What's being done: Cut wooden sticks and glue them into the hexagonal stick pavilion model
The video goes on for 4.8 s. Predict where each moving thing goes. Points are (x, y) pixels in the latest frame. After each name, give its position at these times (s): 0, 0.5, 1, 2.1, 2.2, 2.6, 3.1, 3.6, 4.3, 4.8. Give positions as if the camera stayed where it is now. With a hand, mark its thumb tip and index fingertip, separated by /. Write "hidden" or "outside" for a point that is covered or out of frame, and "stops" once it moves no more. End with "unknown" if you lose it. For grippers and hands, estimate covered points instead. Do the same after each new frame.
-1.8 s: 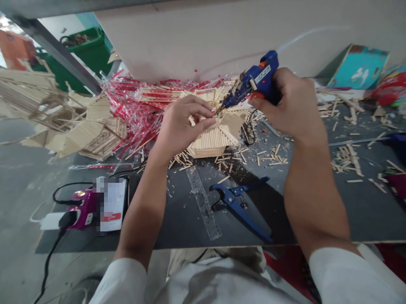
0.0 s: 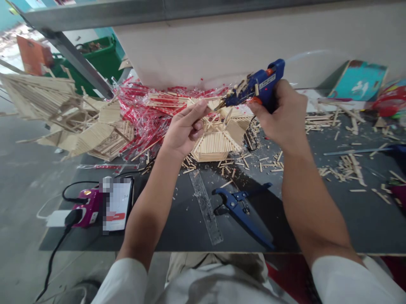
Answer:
blue hot glue gun: (261, 84) (264, 83) (263, 84) (284, 134) (283, 134) hidden hidden hidden hidden (282, 147)
short wooden stick: (211, 110) (212, 110) (212, 111) (216, 128) (217, 129) (223, 129) (219, 130) (219, 121) (222, 121) (206, 119)
left hand: (209, 100)/(209, 109) (210, 100)/(209, 109) (210, 101)/(210, 111) (214, 133)/(210, 132) (215, 134)/(211, 132) (225, 136)/(216, 132) (230, 141)/(212, 133) (231, 128)/(204, 131) (225, 123)/(200, 131) (198, 119)/(194, 117)
right hand: (248, 104)/(257, 98) (250, 103)/(260, 96) (250, 103)/(259, 96) (280, 139)/(297, 144) (278, 142)/(295, 143) (230, 130)/(237, 127) (217, 140)/(230, 128) (218, 129)/(222, 123) (221, 132)/(225, 124) (222, 124)/(213, 123)

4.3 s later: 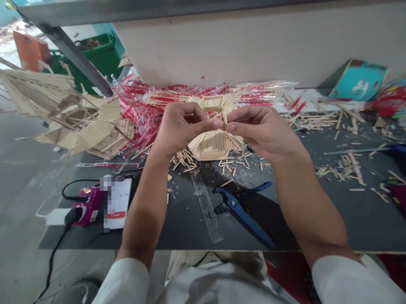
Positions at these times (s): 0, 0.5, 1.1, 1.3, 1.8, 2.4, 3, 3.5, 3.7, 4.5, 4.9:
short wooden stick: (225, 119) (208, 118) (210, 120) (211, 121) (212, 120) (214, 118) (219, 115) (221, 117) stops
left hand: (228, 121)/(202, 130) (199, 117)/(195, 115) (207, 126)/(205, 116) (208, 124)/(204, 116) (210, 124)/(205, 117) (209, 125)/(213, 119) (216, 118)/(218, 120) (221, 121)/(217, 122) stops
right hand: (223, 130)/(227, 122) (223, 122)/(215, 121) (220, 122)/(213, 120) (219, 121)/(213, 121) (218, 122)/(212, 121) (220, 120)/(213, 113) (220, 122)/(212, 107) (224, 124)/(221, 110) (224, 123)/(221, 114) stops

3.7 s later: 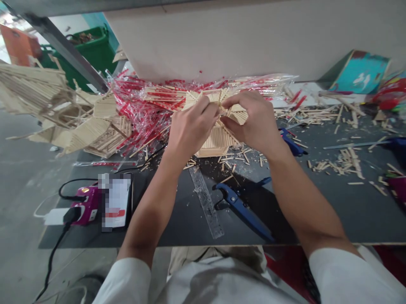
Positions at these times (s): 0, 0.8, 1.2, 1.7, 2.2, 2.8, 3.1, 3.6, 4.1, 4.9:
short wooden stick: (221, 111) (222, 113) (222, 113) (218, 114) (211, 116) (211, 116) (212, 116) (227, 113) stops
left hand: (220, 115)/(217, 117) (222, 115)/(219, 117) (220, 116)/(218, 117) (218, 121)/(214, 113) (211, 120)/(210, 117) (213, 118)/(209, 117) (214, 119)/(210, 115) (225, 115)/(225, 114) (224, 115)/(224, 115) (225, 115)/(224, 118)
right hand: (224, 118)/(221, 108) (220, 117)/(223, 112) (222, 118)/(222, 111) (220, 120)/(218, 114) (214, 116)/(209, 117) (212, 116)/(213, 118) (213, 121)/(212, 113) (226, 118)/(225, 112) (224, 116)/(225, 113) (223, 116)/(224, 114)

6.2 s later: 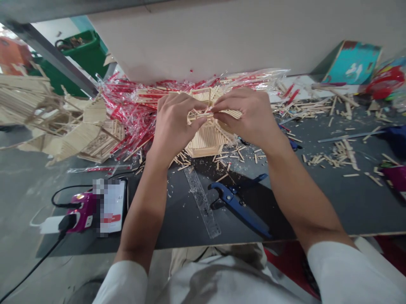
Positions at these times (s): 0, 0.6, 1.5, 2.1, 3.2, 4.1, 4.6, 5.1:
left hand: (206, 115)/(205, 111) (201, 120)/(198, 114) (170, 102)/(174, 106) (189, 114)/(197, 111) (189, 112)/(196, 112) (196, 110)/(198, 117) (146, 89)/(151, 114) (178, 119)/(173, 123)
right hand: (214, 115)/(209, 115) (228, 93)/(228, 99) (220, 106)/(222, 108) (228, 105)/(221, 109) (229, 110)/(220, 114) (233, 115)/(224, 117) (254, 118)/(252, 111) (226, 112)/(231, 111)

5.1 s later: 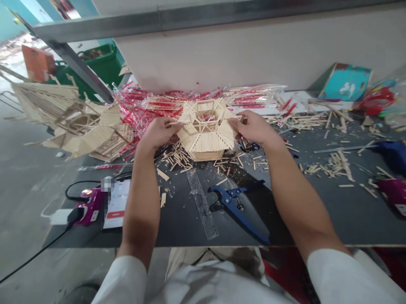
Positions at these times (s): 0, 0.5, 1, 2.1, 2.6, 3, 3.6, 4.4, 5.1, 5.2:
hexagonal stick pavilion model: (206, 128) (207, 128) (210, 116) (209, 119) (207, 131) stops
left hand: (184, 125)/(180, 129) (186, 125)/(183, 130) (187, 132)/(182, 120) (182, 129)/(179, 121) (186, 127)/(183, 130) (183, 124)/(184, 108) (188, 119)/(194, 115) (187, 134)/(190, 128) (180, 228)/(185, 226) (180, 228)/(186, 226)
right hand: (228, 121)/(232, 120) (224, 122)/(234, 124) (233, 122)/(243, 112) (232, 122)/(238, 115) (232, 121)/(235, 129) (235, 117)/(235, 105) (233, 119)/(220, 112) (243, 132)/(243, 134) (270, 218)/(271, 218) (267, 216)/(268, 216)

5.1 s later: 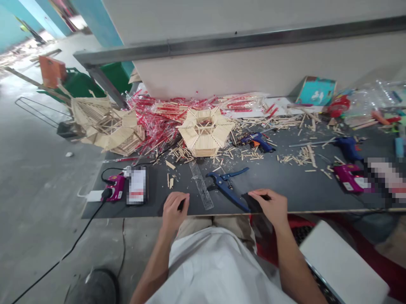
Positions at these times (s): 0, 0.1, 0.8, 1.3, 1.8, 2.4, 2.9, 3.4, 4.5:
clear plastic ruler: (201, 185) (201, 185) (201, 185) (201, 185) (201, 185) (201, 185) (201, 185) (189, 188) (214, 119)
left hand: (186, 201)/(190, 199) (186, 201)/(190, 199) (187, 199)/(191, 196) (191, 172)/(192, 167) (198, 154)/(197, 156) (196, 157)/(196, 155) (196, 178)/(190, 160) (171, 180)/(171, 185) (194, 126)/(191, 119)
right hand: (251, 193)/(252, 194) (249, 191)/(251, 192) (247, 192)/(249, 196) (240, 186)/(240, 188) (217, 157)/(218, 151) (221, 160)/(219, 157) (201, 199)/(199, 197) (209, 190)/(205, 190) (231, 113)/(234, 109)

